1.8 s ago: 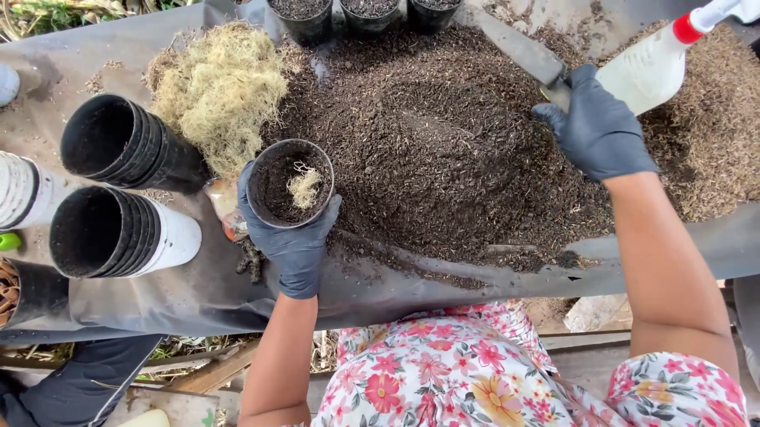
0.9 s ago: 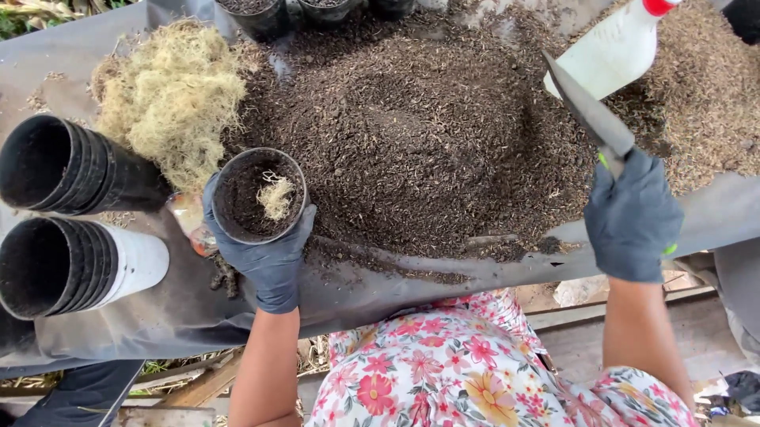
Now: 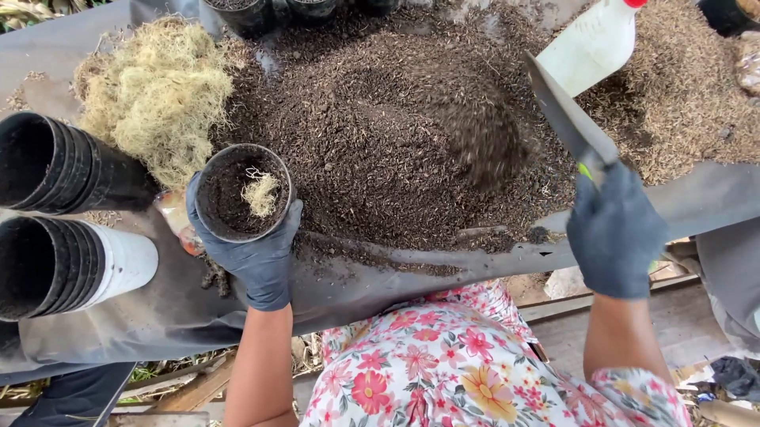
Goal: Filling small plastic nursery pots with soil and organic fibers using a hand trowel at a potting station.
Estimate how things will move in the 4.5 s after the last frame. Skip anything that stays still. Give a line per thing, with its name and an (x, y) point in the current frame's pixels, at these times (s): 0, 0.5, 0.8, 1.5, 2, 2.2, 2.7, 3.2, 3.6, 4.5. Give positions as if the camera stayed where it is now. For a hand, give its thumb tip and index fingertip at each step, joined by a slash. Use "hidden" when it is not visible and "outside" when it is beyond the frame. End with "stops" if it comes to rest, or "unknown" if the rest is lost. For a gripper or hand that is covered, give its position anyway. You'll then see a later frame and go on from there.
metal hand trowel with green-tipped handle: (591, 145) (597, 182) (557, 185) (532, 88) (518, 75) (468, 81) (439, 132) (520, 123) (478, 134) (416, 160)
small black pot with soil and fiber tuft: (245, 195) (247, 200) (254, 198) (253, 197) (253, 195) (250, 197) (244, 198) (227, 197) (228, 236) (216, 251)
left hand: (296, 199)/(202, 182) (300, 206)/(201, 190) (303, 206)/(207, 184) (305, 203)/(206, 186) (303, 198)/(204, 185) (301, 198)/(201, 186) (297, 200)/(197, 185) (281, 199)/(186, 189) (277, 235)/(180, 228) (273, 243)/(171, 260)
right hand: (582, 174)/(605, 184) (590, 205)/(611, 213) (553, 206)/(564, 218) (526, 120)/(556, 105) (505, 111)/(516, 105) (474, 113)/(488, 107) (451, 159)/(468, 133) (533, 150)/(527, 105) (496, 165)/(507, 114) (433, 172)/(470, 176)

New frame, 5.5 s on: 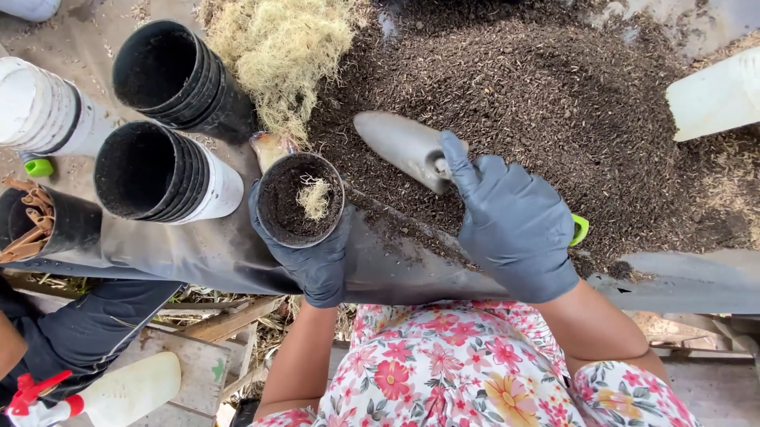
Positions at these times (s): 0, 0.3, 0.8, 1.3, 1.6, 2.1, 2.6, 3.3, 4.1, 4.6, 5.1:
metal hand trowel with green-tipped handle: (430, 161) (411, 162) (410, 193) (433, 209) (497, 172) (571, 160) (466, 19) (533, 6) (586, 1) (563, 28) (642, 84)
small black pot with soil and fiber tuft: (300, 200) (301, 198) (293, 198) (294, 195) (306, 193) (311, 193) (314, 194) (314, 189) stops
left hand: (351, 205)/(258, 192) (351, 203)/(257, 189) (342, 196)/(255, 188) (337, 193)/(239, 203) (315, 214)/(276, 176) (361, 201)/(269, 184) (358, 206)/(270, 183) (359, 201)/(272, 175) stops
right hand: (488, 189)/(451, 132) (453, 176)/(418, 147) (419, 214)/(454, 206) (479, 230)/(435, 202) (538, 182)/(550, 164) (611, 171)/(594, 143) (486, 24)/(500, 14) (568, 6)/outside (633, 27)/outside (590, 44)/(579, 46) (657, 104)/(679, 112)

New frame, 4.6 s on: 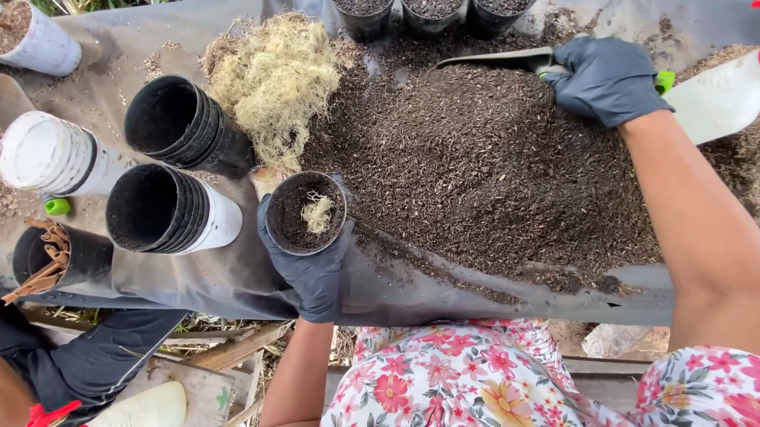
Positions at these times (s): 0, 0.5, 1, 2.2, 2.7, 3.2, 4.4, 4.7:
metal hand trowel with green-tipped handle: (532, 59) (601, 109) (500, 172) (492, 173) (542, 275) (537, 172) (595, 101) (629, 86)
left hand: (349, 223)/(267, 203) (350, 224)/(269, 205) (350, 231)/(276, 199) (350, 222)/(267, 210) (352, 221)/(271, 205) (353, 225)/(272, 208) (361, 220)/(281, 195) (357, 222)/(278, 199)
right hand: (557, 73)/(548, 75) (617, 126)/(637, 132) (504, 197)/(525, 192) (512, 180)/(521, 179) (587, 302)/(561, 257) (560, 176)/(562, 155) (608, 137)/(603, 146) (619, 105)/(645, 124)

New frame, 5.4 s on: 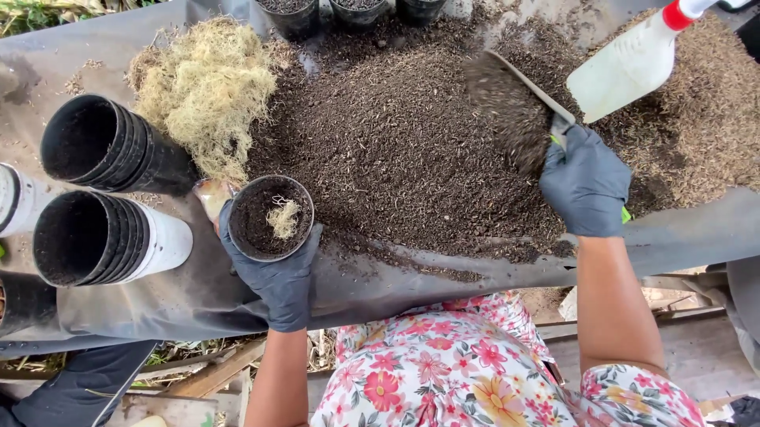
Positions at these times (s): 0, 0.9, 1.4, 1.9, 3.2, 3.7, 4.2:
metal hand trowel with green-tipped handle: (556, 114) (539, 110) (433, 125) (537, 125) (485, 249) (448, 209) (413, 184)
small black pot with soil and fiber tuft: (271, 218) (267, 218) (268, 218) (268, 218) (266, 220) (256, 227) (255, 232)
left hand: (318, 222)/(230, 206) (312, 223)/(222, 208) (313, 224)/(224, 210) (313, 223)/(225, 209) (312, 231)/(224, 209) (304, 234)/(214, 222) (306, 241)/(208, 231)
right hand: (556, 143)/(563, 148) (542, 148)/(549, 141) (454, 122)/(486, 130) (582, 130)/(557, 91) (522, 264)/(501, 237) (479, 226)/(467, 209) (433, 190)/(443, 181)

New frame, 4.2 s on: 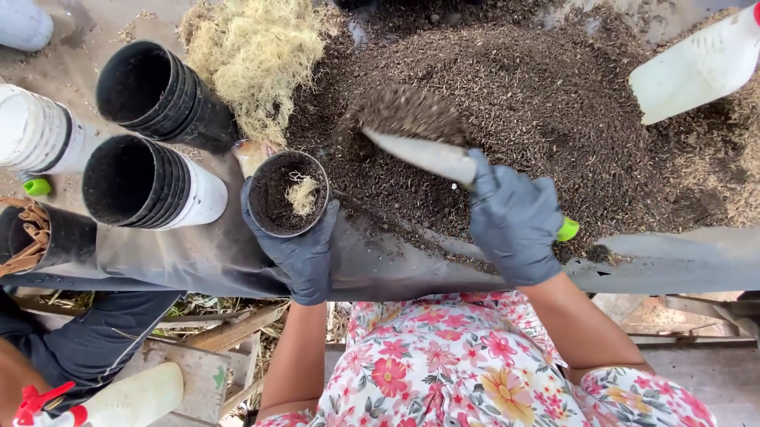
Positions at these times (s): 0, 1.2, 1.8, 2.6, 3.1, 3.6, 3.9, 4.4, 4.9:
metal hand trowel with green-tipped handle: (454, 164) (407, 192) (473, 194) (408, 75) (468, 17) (502, 29) (637, 43) (584, 67) (568, 24)
small black pot with soil and fiber tuft: (289, 195) (283, 199) (287, 200) (286, 199) (286, 196) (285, 191) (298, 189) (301, 180) (300, 180)
left hand: (337, 210)/(245, 187) (318, 207)/(238, 187) (342, 212)/(246, 193) (332, 206)/(246, 191) (331, 204)/(245, 187) (329, 199)/(245, 181) (342, 197)/(256, 173) stops
right hand: (474, 172)/(486, 164) (423, 216)/(433, 188) (487, 223)/(499, 195) (451, 69)/(408, 34) (486, 3)/(501, 2) (526, 32)/(536, 57) (657, 76)/(668, 90) (594, 105)/(597, 104) (598, 53)/(585, 38)

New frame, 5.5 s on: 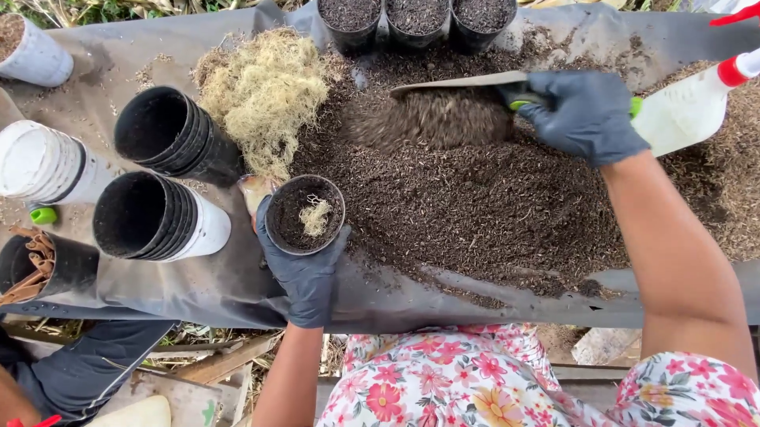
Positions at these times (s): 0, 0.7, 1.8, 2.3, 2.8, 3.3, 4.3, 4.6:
metal hand trowel with green-tipped handle: (505, 83) (560, 204) (523, 165) (529, 271) (525, 175) (526, 142) (610, 179) (636, 139)
right hand: (518, 101)/(518, 89) (588, 218)/(582, 202) (539, 189)/(555, 188) (555, 278)/(547, 261) (547, 180)/(552, 176) (568, 164)/(555, 146) (598, 216)/(610, 200) (643, 177)/(669, 160)

